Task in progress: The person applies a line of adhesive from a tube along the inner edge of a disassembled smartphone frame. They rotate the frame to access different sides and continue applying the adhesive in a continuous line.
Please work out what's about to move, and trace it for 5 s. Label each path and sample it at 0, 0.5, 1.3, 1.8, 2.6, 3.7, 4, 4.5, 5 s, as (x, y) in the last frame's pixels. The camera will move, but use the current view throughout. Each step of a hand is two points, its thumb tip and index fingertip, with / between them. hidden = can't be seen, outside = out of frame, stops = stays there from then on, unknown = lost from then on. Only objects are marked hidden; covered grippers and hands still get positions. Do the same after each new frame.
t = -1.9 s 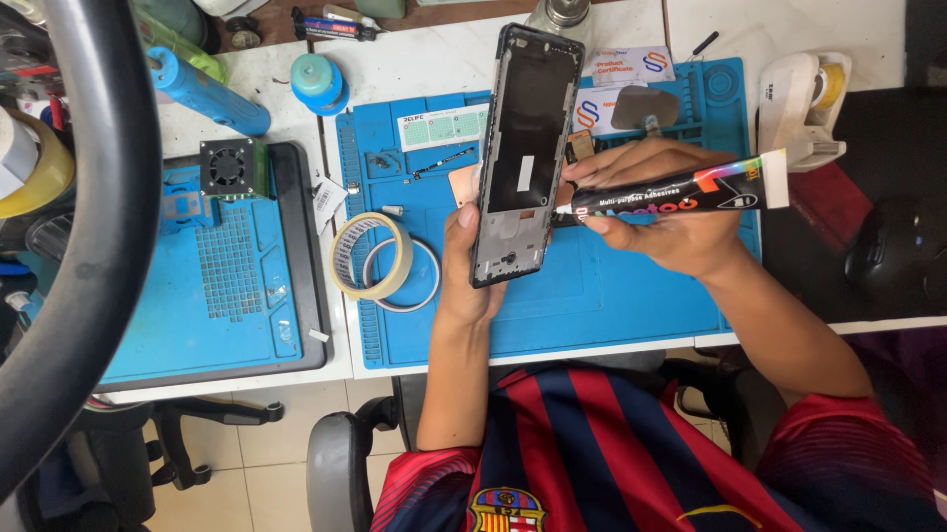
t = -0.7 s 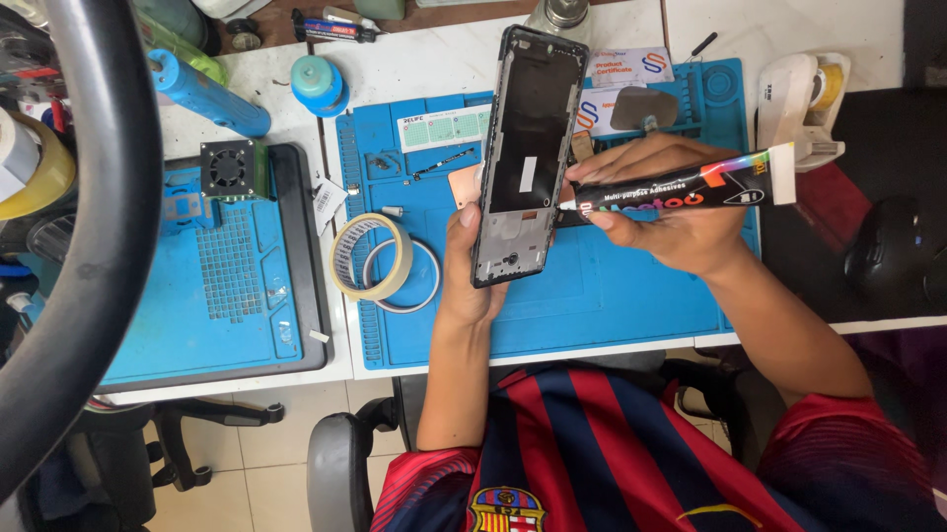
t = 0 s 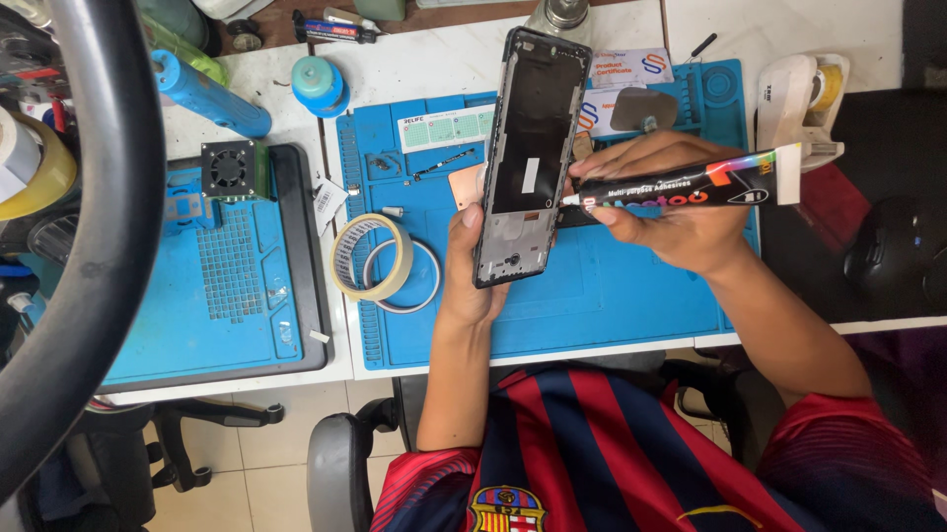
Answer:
black and silver smartphone frame: (530, 158) (531, 160) (521, 161) (536, 172) (534, 171) (499, 141) (475, 133) (500, 171) (505, 191)
black adhesive tube: (687, 186) (687, 188) (713, 239) (648, 306) (682, 329) (649, 314) (626, 326) (769, 229) (683, 175)
left hand: (471, 207)/(525, 187) (471, 207)/(525, 183) (445, 215)/(528, 179) (436, 241)/(529, 216) (436, 244)/(501, 218) (422, 222)/(505, 175) (408, 217)/(504, 176) (427, 236)/(501, 199) (430, 241)/(488, 197)
right hand: (594, 210)/(612, 181) (596, 212)/(612, 185) (621, 223)/(612, 175) (608, 259)/(567, 227) (618, 285)/(587, 278) (600, 275)/(564, 253) (586, 302)/(546, 257) (658, 223)/(689, 182) (586, 226)/(592, 181)

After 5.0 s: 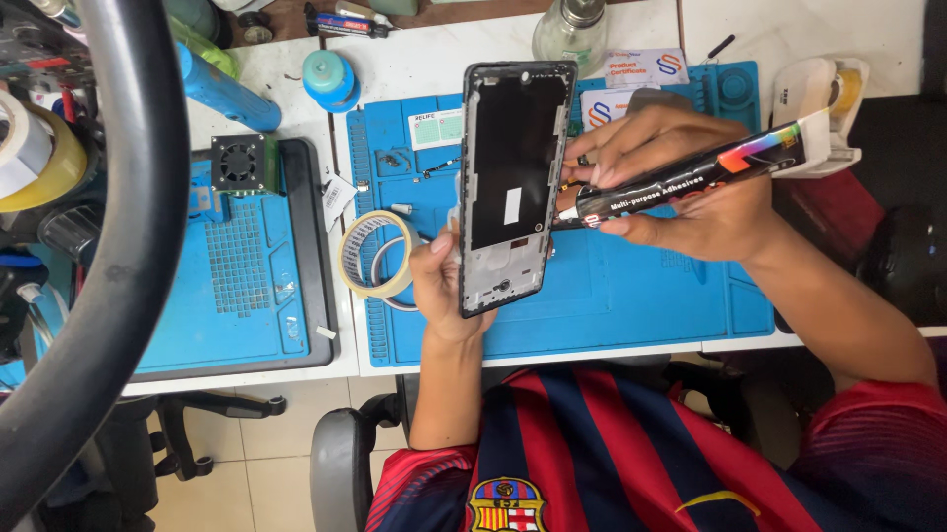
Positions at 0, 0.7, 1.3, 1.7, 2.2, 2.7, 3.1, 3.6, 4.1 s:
black adhesive tube: (695, 174) (672, 187) (676, 181) (681, 175) (680, 178) (684, 169) (680, 176) (683, 172) (686, 167)
left hand: (438, 238)/(496, 195) (456, 231)/(505, 197) (456, 234)/(506, 200) stops

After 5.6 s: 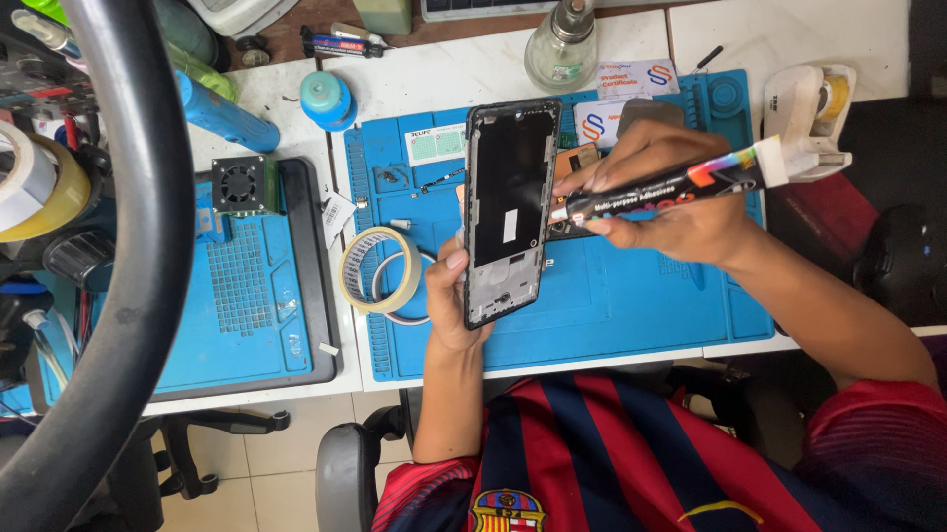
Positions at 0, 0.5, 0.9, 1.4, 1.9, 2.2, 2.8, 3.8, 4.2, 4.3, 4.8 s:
black and silver smartphone frame: (511, 213) (508, 228) (514, 228) (514, 235) (508, 229) (506, 234) (505, 233) (509, 234) stops
black adhesive tube: (673, 185) (667, 195) (664, 195) (659, 203) (655, 209) (651, 209) (649, 214) (657, 213) (657, 212) (658, 212) (662, 203)
left hand: (455, 254)/(505, 218) (457, 267)/(510, 236) (465, 263)/(515, 236) (467, 267)/(519, 240) (462, 261)/(512, 229) (461, 264)/(512, 232) (458, 263)/(511, 234) (463, 264)/(515, 238) stops
right hand: (590, 230)/(602, 187) (591, 234)/(601, 197) (595, 233)/(600, 196) (592, 242)/(599, 205) (584, 243)/(598, 215) (583, 243)/(594, 217) (581, 251)/(591, 225) (586, 248)/(596, 220) (588, 247)/(599, 216) (586, 245)/(596, 214) (589, 237)/(606, 206)

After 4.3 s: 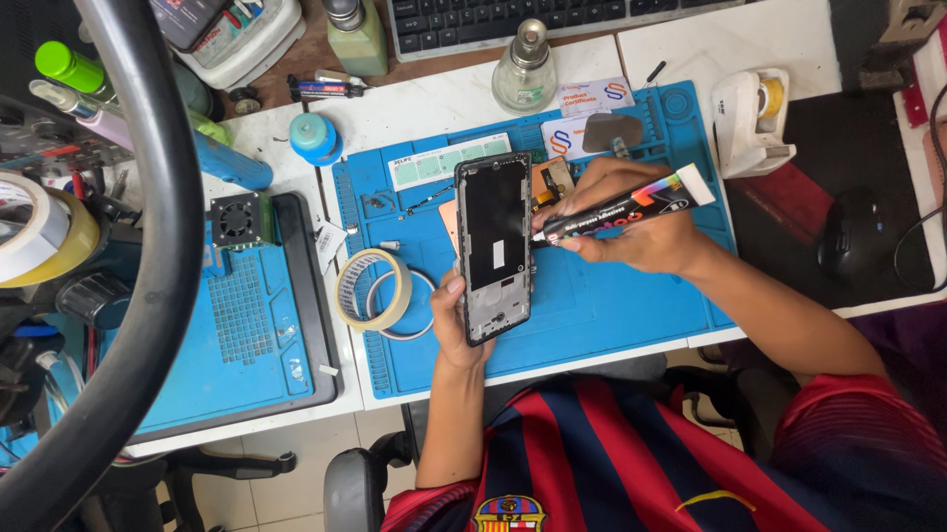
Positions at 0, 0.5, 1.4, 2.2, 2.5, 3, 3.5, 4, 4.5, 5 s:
black adhesive tube: (626, 208) (628, 200) (633, 201) (636, 200) (637, 193) (636, 205) (636, 206) (639, 202) stops
right hand: (565, 246)/(570, 216) (567, 239)/(578, 208) (567, 237)/(580, 204) (569, 235)/(584, 201) (575, 228)/(588, 195) (575, 241)/(587, 204) (577, 242)/(586, 203) (578, 237)/(590, 198) stops

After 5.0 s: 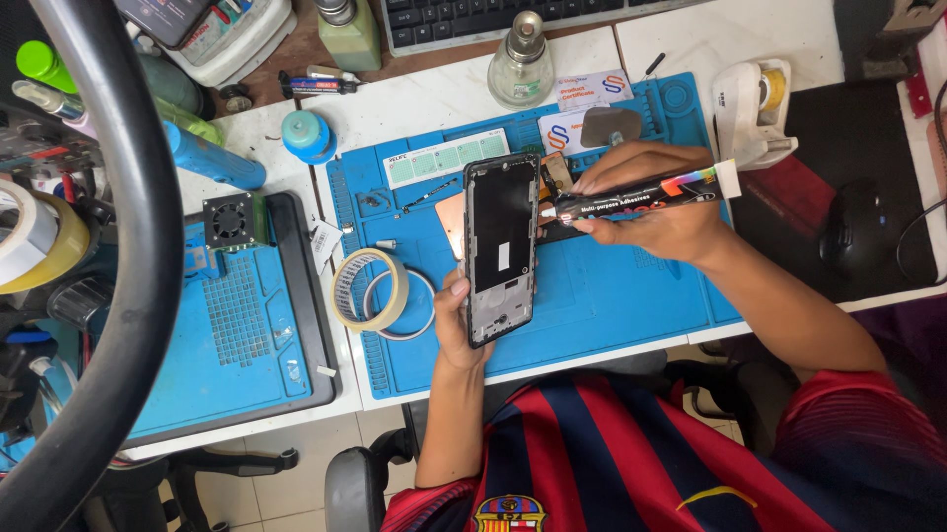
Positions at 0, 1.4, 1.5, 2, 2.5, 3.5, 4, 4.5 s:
black adhesive tube: (644, 195) (648, 196) (649, 194) (652, 193) (654, 189) (659, 188) (660, 188) (666, 181)
right hand: (581, 230)/(593, 190) (588, 229)/(598, 190) (587, 227)/(600, 186) (590, 229)/(605, 186) (589, 218)/(607, 184) (590, 213)/(612, 181) (593, 214)/(613, 180) (597, 205)/(619, 173)

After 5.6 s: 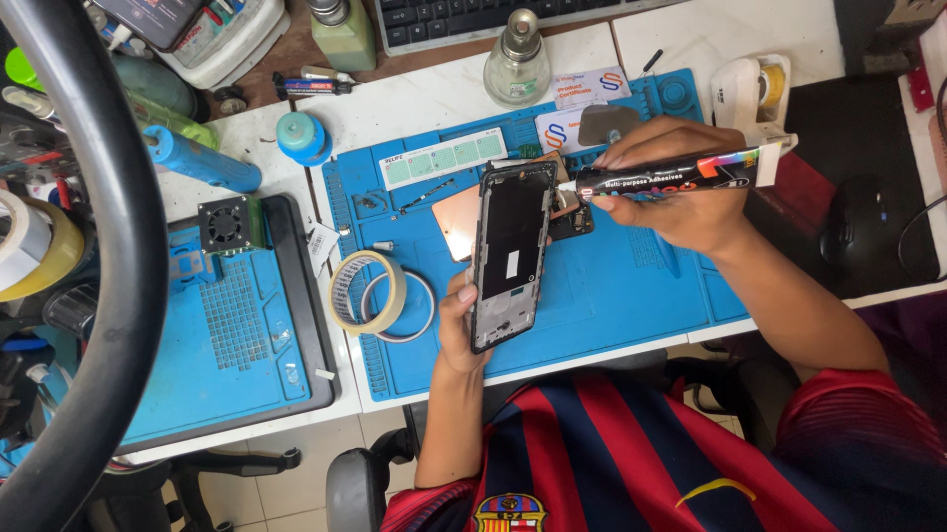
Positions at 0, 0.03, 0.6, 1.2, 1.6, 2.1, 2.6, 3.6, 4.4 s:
black adhesive tube: (672, 174) (672, 174) (675, 174) (677, 173) (680, 172) (684, 169) (686, 169) (693, 165) (761, 114)
left hand: (468, 289)/(522, 257) (467, 289)/(522, 257) (468, 289)/(521, 256) (471, 289)/(524, 245) (472, 291)/(524, 250) (474, 291)/(525, 250) (474, 292)/(527, 247) (475, 293)/(526, 248) (456, 279)/(527, 224)
right hand: (600, 198)/(623, 168) (600, 198)/(623, 167) (601, 200)/(625, 166) (603, 197)/(627, 163) (605, 198)/(628, 162) (607, 193)/(632, 159) (611, 194)/(634, 157) (615, 192)/(638, 151) (694, 142)/(718, 68)

